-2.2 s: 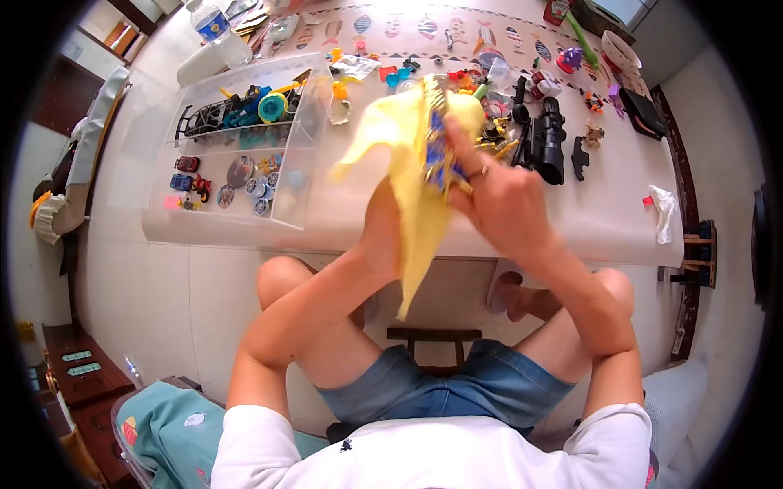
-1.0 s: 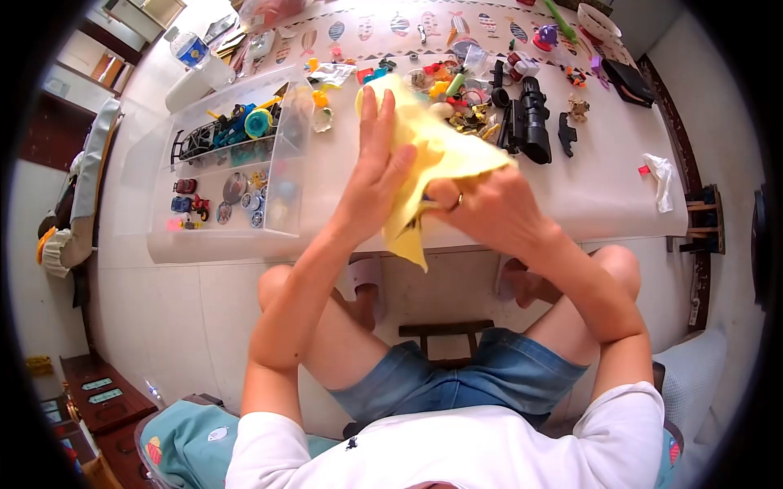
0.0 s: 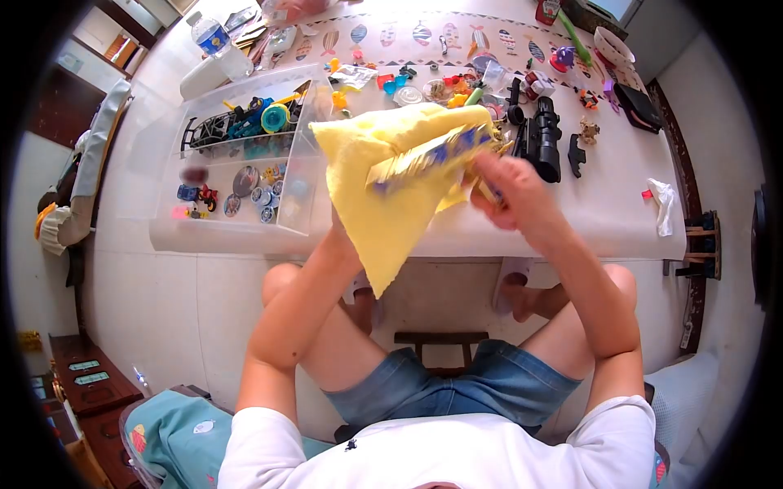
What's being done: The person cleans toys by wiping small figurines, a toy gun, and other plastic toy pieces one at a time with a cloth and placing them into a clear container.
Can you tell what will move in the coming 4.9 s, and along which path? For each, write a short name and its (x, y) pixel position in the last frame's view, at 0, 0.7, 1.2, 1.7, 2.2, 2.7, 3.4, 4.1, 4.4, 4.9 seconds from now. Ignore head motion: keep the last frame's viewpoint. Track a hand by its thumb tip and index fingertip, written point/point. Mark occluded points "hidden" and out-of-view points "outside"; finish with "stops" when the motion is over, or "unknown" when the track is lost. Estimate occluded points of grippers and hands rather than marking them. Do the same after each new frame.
yellow cleaning cloth: (385, 189) (395, 188) (390, 189) (417, 206) (427, 205) (428, 223) (442, 230) (422, 214) (413, 203) (400, 162)
gold and blue toy pistol: (438, 156) (437, 181) (445, 181) (468, 189) (489, 160) (490, 202) (504, 179) (506, 197) (519, 155) (478, 148)
left hand: (362, 152)/(409, 131) (391, 167)/(414, 148) (407, 164)/(431, 144) (444, 204)/(443, 168) (436, 199)/(437, 165) (452, 226)/(456, 189) (429, 184)/(440, 168) (433, 205)/(444, 180) (429, 192)/(437, 169) (405, 162)/(405, 135)
right hand: (484, 156)/(472, 187) (476, 161)/(475, 192) (478, 162)/(478, 188) (465, 191)/(479, 211) (505, 158)/(509, 162) (478, 226)/(503, 206) (509, 192)/(523, 168) (519, 211)/(547, 173) (545, 159)/(554, 158) (523, 138)/(506, 167)

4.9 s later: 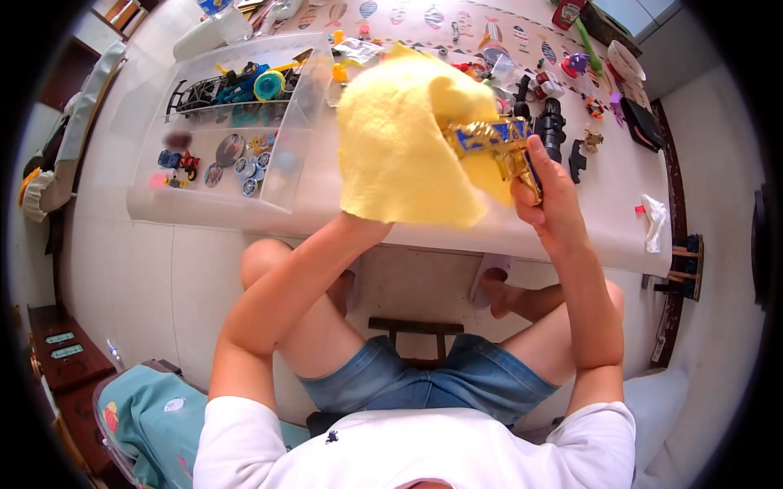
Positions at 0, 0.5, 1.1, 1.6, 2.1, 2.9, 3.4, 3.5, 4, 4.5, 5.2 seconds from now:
yellow cleaning cloth: (404, 144) (415, 158) (420, 180) (424, 185) (439, 187) (440, 198) (439, 203) (441, 204) (424, 193) (410, 188) (452, 235)
gold and blue toy pistol: (489, 141) (477, 131) (459, 142) (457, 141) (461, 130) (456, 132) (461, 132) (459, 136) (462, 124) (452, 125) (460, 125)
left hand: (411, 145)/(412, 116) (394, 122)/(412, 114) (448, 152)/(458, 141) (454, 165)/(454, 143) (464, 175)/(463, 141) (457, 175)/(462, 149) (443, 150)/(464, 129) (447, 161)/(463, 136) (459, 185)/(450, 141) (443, 181)/(438, 147) (471, 179)/(485, 166)
right hand: (537, 137)/(514, 164) (516, 150)/(487, 161) (464, 186)/(470, 191) (488, 177)/(506, 150) (509, 159)/(509, 147) (521, 160)/(512, 144) (524, 145)/(502, 136) (527, 147)/(505, 139) (531, 159)/(507, 165) (526, 156)/(500, 152) (528, 173)/(521, 140)

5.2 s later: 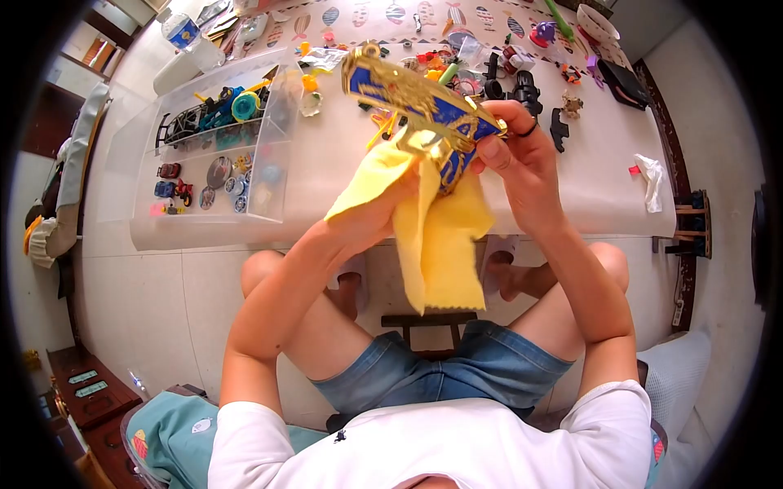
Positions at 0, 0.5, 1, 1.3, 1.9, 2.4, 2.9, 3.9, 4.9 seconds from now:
yellow cleaning cloth: (426, 220) (399, 200) (423, 254) (439, 248) (396, 244) (425, 275) (429, 282) (392, 305) (291, 151)
gold and blue toy pistol: (426, 112) (416, 127) (425, 132) (444, 113) (500, 102) (206, 127) (218, 182) (213, 192) (213, 192)
small white-headed figurine with gold claw arms: hidden hidden hidden hidden hidden hidden hidden (488, 143) (454, 124)
left hand: (433, 161)/(450, 147) (453, 190)/(443, 155) (441, 216)/(462, 178) (423, 204)/(445, 199) (416, 175)/(434, 180) (472, 272)/(467, 259) (464, 297)/(463, 288) (401, 332)/(416, 320) (231, 151)/(258, 107)
right hand: (485, 144)/(475, 113) (451, 154)/(470, 144) (461, 177)/(472, 174) (484, 129)/(465, 158) (509, 123)/(487, 146) (151, 159)/(183, 129) (173, 194)/(199, 180) (435, 302)/(441, 299) (447, 140)/(453, 135)

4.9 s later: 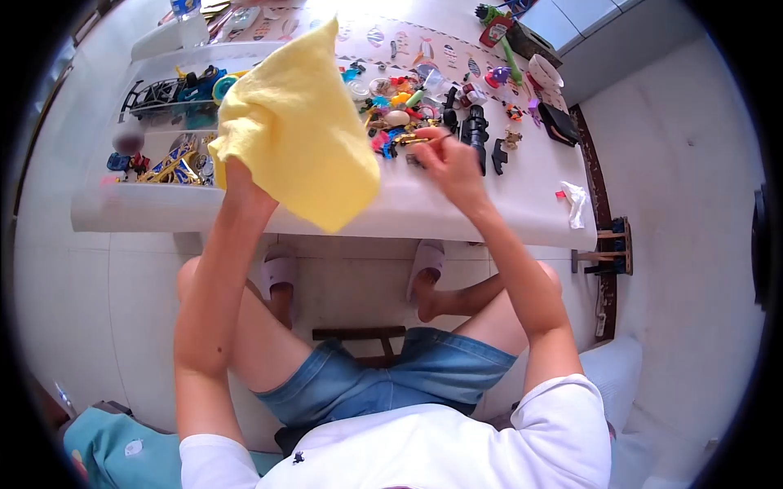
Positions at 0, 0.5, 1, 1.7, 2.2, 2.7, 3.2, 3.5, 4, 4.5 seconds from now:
yellow cleaning cloth: (300, 128) (331, 152) (357, 154) (369, 174) (375, 167) (364, 178) (372, 186) (369, 181) (360, 153) (359, 170)
small white-headed figurine with gold claw arms: (414, 142) (427, 139) (396, 138) (404, 158) (419, 156) (407, 163) (407, 153) (402, 144) (410, 150) (404, 142)
left hand: (248, 112)/(276, 82) (324, 146)/(325, 128) (374, 143)/(375, 127) (401, 158)/(398, 140) (385, 146)/(385, 133) (389, 163)/(385, 142) (392, 163)/(393, 150) (409, 173)/(397, 159) (375, 150)/(372, 130) (371, 154)/(372, 132)
right hand: (418, 150)/(421, 147) (450, 149)/(455, 143) (442, 137)/(444, 126) (450, 149)/(455, 137) (441, 143)/(441, 124) (431, 140)/(432, 128) (436, 135)/(440, 127) (448, 124)/(445, 116) (439, 137)/(443, 120) (429, 144)/(423, 137)

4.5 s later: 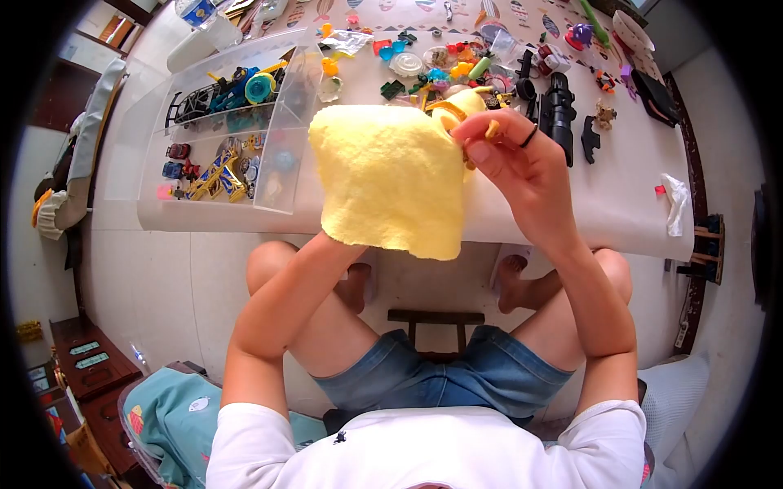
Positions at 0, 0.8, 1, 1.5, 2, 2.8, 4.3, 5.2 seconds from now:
yellow cleaning cloth: (394, 177) (412, 199) (405, 200) (398, 194) (394, 189) (412, 185) (399, 195) (380, 178)
small white-headed figurine with gold claw arms: (462, 128) (473, 167) (457, 156) (447, 145) (447, 147) (457, 174) (460, 179) (478, 187)
left hand: (405, 158)/(411, 124) (451, 188)/(448, 148) (437, 179)/(432, 142) (409, 159)/(409, 130) (397, 174)/(411, 140) (406, 174)/(440, 134) (398, 203)/(422, 155) (396, 191)/(409, 135)
right hand: (473, 146)/(466, 135) (491, 156)/(473, 132) (517, 148)/(508, 126) (504, 175)/(509, 154) (508, 175)/(512, 153) (522, 178)/(526, 170) (494, 197)/(504, 191) (505, 177)/(510, 162)

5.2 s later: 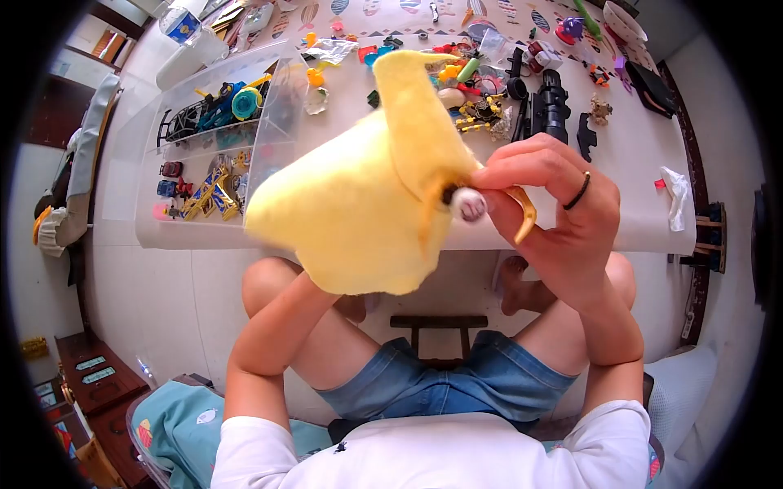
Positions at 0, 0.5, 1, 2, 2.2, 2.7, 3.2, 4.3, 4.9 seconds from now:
yellow cleaning cloth: (365, 196) (358, 193) (360, 189) (403, 231) (410, 233) (402, 221) (409, 228) (413, 226) (396, 215)
small white-headed figurine with gold claw arms: (465, 202) (451, 225) (461, 237) (445, 171) (456, 170) (434, 158) (472, 183) (466, 154) (471, 169)
left hand: (381, 209)/(394, 148) (394, 207)/(397, 148) (395, 199)/(387, 150) (448, 214)/(443, 161) (452, 218)/(443, 172) (430, 205)/(425, 160) (447, 215)/(445, 169) (444, 206)/(445, 166) (436, 213)/(429, 166)
right hand: (494, 190)/(496, 176) (496, 208)/(500, 202) (494, 217)/(494, 213) (479, 165)/(475, 138) (491, 161)/(485, 140) (488, 167)/(478, 146) (494, 166)/(480, 138) (487, 144)/(476, 124) (477, 161)/(460, 139)

